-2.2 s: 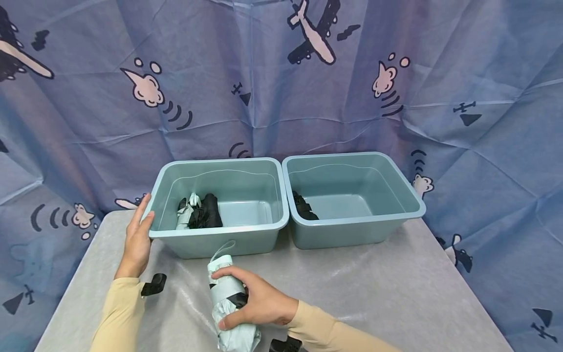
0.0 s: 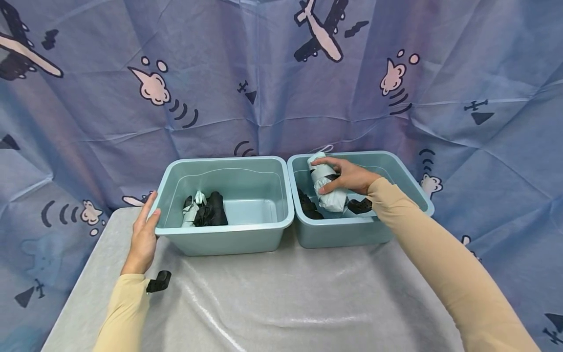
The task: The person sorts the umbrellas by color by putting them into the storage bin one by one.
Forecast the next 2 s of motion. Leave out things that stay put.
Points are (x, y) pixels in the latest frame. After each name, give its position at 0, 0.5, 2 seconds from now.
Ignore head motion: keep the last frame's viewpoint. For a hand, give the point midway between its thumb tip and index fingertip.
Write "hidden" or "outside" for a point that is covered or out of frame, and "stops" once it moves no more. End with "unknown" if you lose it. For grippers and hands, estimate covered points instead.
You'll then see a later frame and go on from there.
light blue folded umbrella: (328, 184) (324, 196) (321, 204)
right hand: (325, 178) (322, 192) (325, 194)

